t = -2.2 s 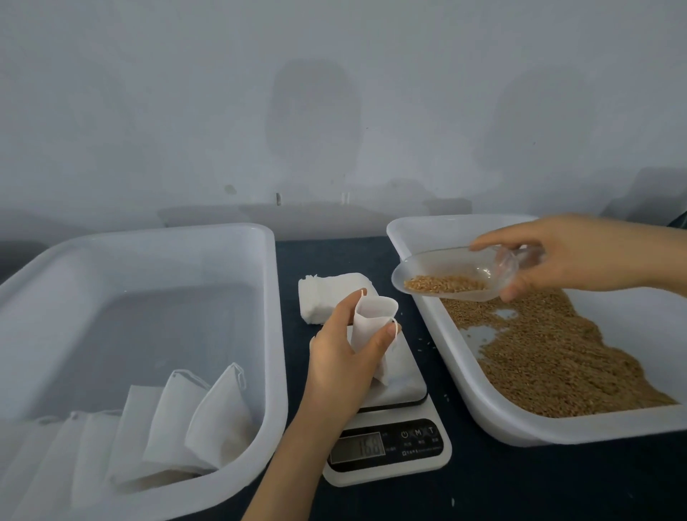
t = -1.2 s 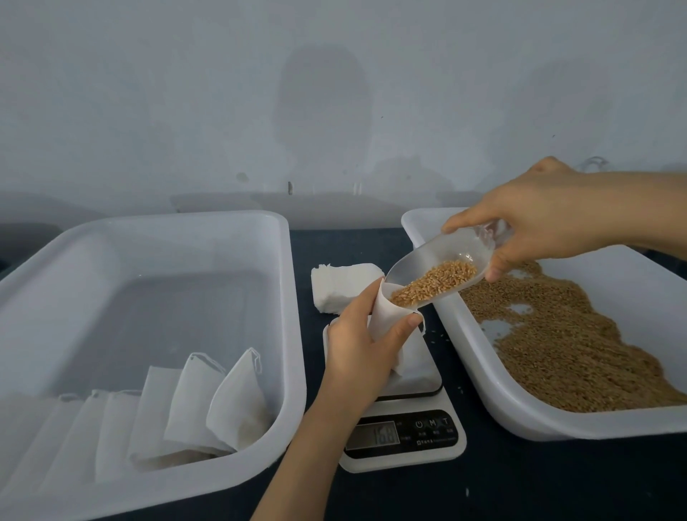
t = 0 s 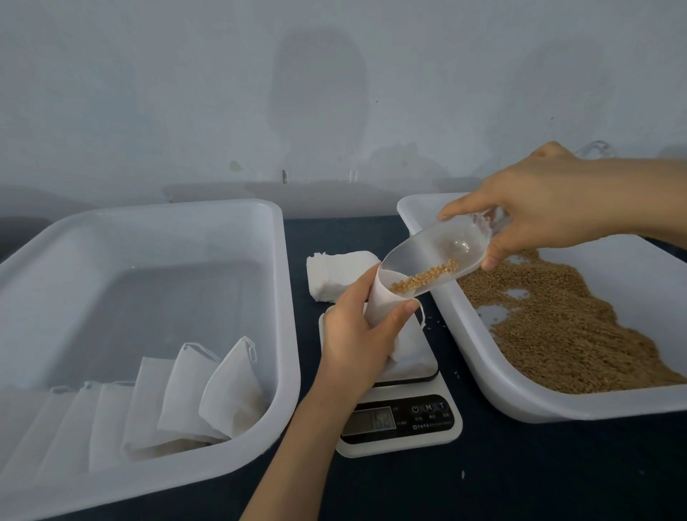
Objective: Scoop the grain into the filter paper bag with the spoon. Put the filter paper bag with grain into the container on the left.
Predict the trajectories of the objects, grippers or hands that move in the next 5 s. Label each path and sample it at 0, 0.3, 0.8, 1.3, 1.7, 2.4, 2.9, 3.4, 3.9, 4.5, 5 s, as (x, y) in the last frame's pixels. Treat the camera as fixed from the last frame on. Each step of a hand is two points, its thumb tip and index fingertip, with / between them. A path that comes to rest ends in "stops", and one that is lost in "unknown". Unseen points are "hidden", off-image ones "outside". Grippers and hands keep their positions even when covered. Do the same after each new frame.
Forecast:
clear plastic scoop: (451, 247) (453, 251) (502, 242) (522, 306) (563, 317) stops
left hand: (413, 301)/(389, 264) (413, 301)/(386, 262) (409, 298)/(379, 260) (406, 297)/(381, 261) (408, 313)/(384, 260) (365, 311)/(366, 312) (360, 315)/(366, 299) (349, 317)/(360, 298) stops
right hand: (464, 265)/(426, 206) (465, 269)/(427, 210) (525, 270)/(501, 223) (521, 326)/(532, 303) (378, 310)/(368, 293) (401, 287)/(392, 269) (396, 299)/(389, 272) (399, 296)/(389, 270) stops

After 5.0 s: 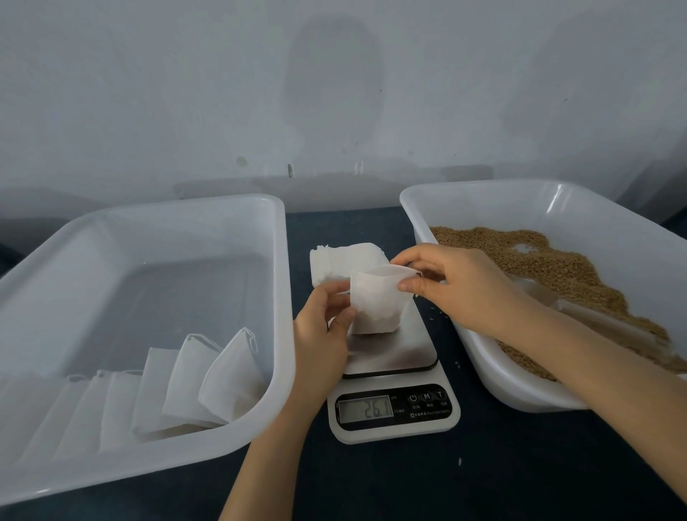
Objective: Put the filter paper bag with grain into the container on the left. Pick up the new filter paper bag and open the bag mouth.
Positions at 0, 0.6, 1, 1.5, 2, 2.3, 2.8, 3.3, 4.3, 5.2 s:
white filter paper bag: (379, 300) (379, 299) (379, 300) (380, 280) (379, 288) (342, 294) (7, 291) (17, 339) (24, 348) (24, 348)
white filter paper bag: hidden hidden hidden hidden hidden hidden hidden hidden (365, 259) (331, 191)
left hand: (349, 307)/(358, 284) (378, 313)/(369, 290) (378, 311)/(368, 302) (378, 296)/(377, 285) (405, 300)/(390, 291) (357, 273)/(344, 294) (41, 274)/(39, 278) (25, 336)/(34, 338) (358, 254)/(350, 253) (325, 212)/(320, 206)
right hand: (397, 284)/(388, 261) (397, 285)/(388, 269) (401, 283)/(389, 275) (393, 276)/(394, 272) (397, 286)/(397, 294) (408, 270)/(388, 267) (402, 286)/(383, 285) (407, 293)/(393, 295) (432, 251)/(418, 252) (430, 248)/(413, 251)

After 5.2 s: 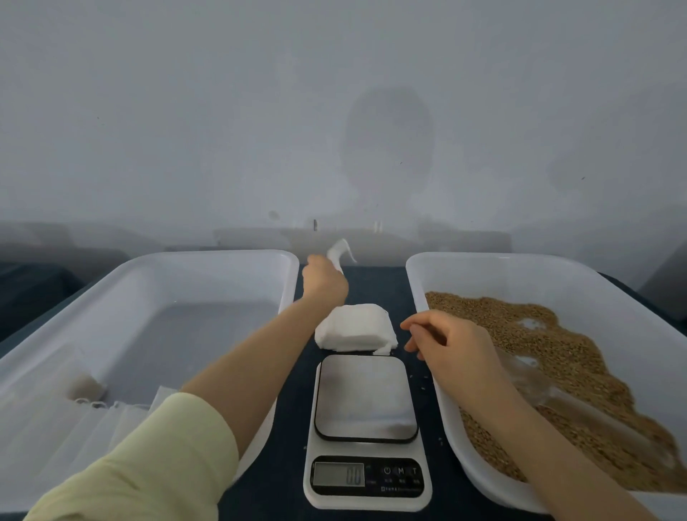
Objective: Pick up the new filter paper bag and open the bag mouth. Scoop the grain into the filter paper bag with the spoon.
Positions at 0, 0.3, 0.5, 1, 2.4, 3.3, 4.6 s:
white filter paper bag: (339, 256) (378, 283) (394, 336) (382, 357) (360, 368) (372, 328) (367, 369)
left hand: (332, 274)/(329, 268) (370, 291)/(378, 277) (385, 340)/(387, 321) (333, 338)/(361, 334) (351, 352)/(370, 359) (346, 343)/(331, 330) (392, 382)/(369, 336)
right hand: (413, 324)/(398, 325) (427, 303)/(409, 313) (445, 281)/(395, 311) (398, 325)/(383, 329) (347, 373)/(345, 347) (408, 339)/(384, 332) (482, 325)/(480, 329)

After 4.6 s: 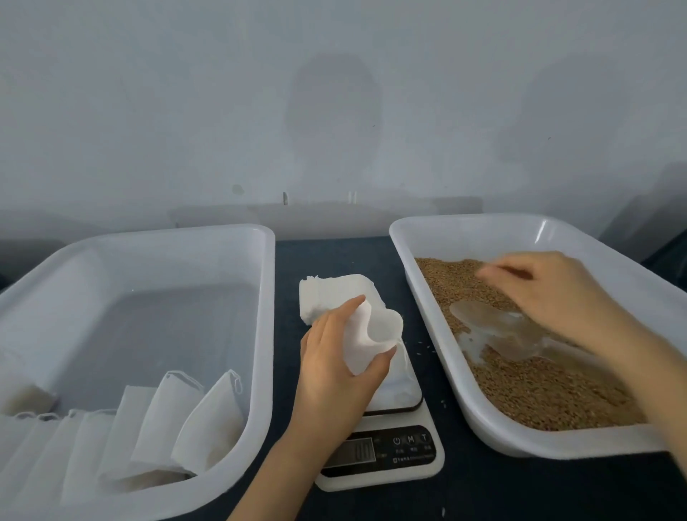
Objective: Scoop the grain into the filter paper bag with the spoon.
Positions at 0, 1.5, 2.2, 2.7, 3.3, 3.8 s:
clear plastic scoop: (526, 337) (535, 357) (531, 315) (463, 296) (395, 308) (366, 313)
left hand: (398, 349)/(372, 302) (388, 346)/(361, 298) (391, 346)/(359, 291) (394, 342)/(365, 294) (393, 339)/(364, 289) (400, 341)/(374, 294)
right hand: (483, 281)/(478, 287) (531, 368)/(556, 358) (546, 343)/(537, 299) (516, 312)/(483, 261) (476, 306)/(440, 258) (455, 300)/(424, 252)

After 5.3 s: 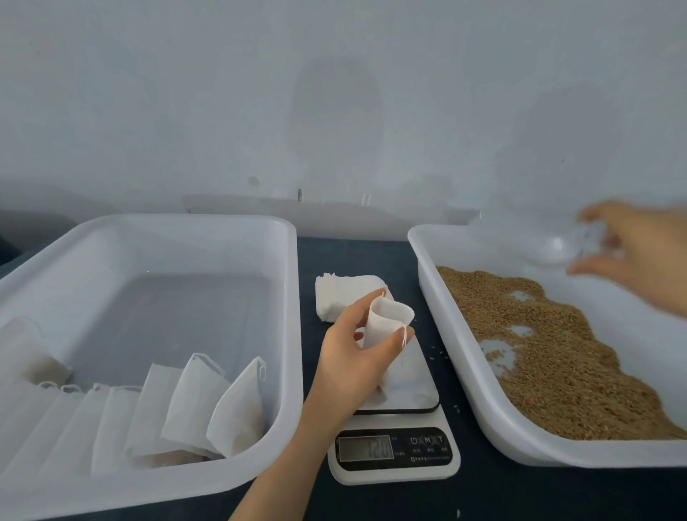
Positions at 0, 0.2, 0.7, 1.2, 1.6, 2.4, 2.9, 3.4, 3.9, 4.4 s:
clear plastic scoop: (542, 238) (533, 324) (525, 330) (535, 362) (534, 372) (546, 330) (502, 283) (462, 288) (457, 286) (456, 284)
right hand: (559, 265)/(572, 216) (542, 355)/(538, 313) (540, 358)/(539, 323) (549, 373)/(535, 331) (550, 379)/(527, 350) (549, 371)/(553, 323) (533, 311)/(499, 250) (494, 308)/(454, 250) (485, 304)/(438, 249) (468, 300)/(435, 251)

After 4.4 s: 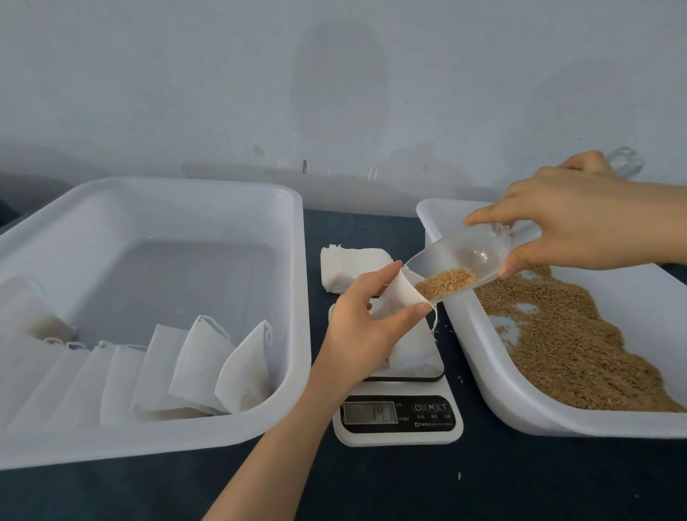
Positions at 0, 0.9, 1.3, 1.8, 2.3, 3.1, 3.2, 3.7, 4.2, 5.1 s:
clear plastic scoop: (470, 254) (455, 241) (446, 233) (562, 286) (555, 304) (541, 337) (541, 335) (554, 325) (572, 288) (476, 253)
right hand: (484, 269)/(449, 220) (458, 256)/(430, 207) (486, 239)/(459, 184) (560, 319)/(580, 271) (563, 338)/(571, 288) (543, 351)/(532, 301) (543, 349)/(531, 299) (572, 351)/(558, 299) (601, 313)/(585, 254) (493, 268)/(469, 207)

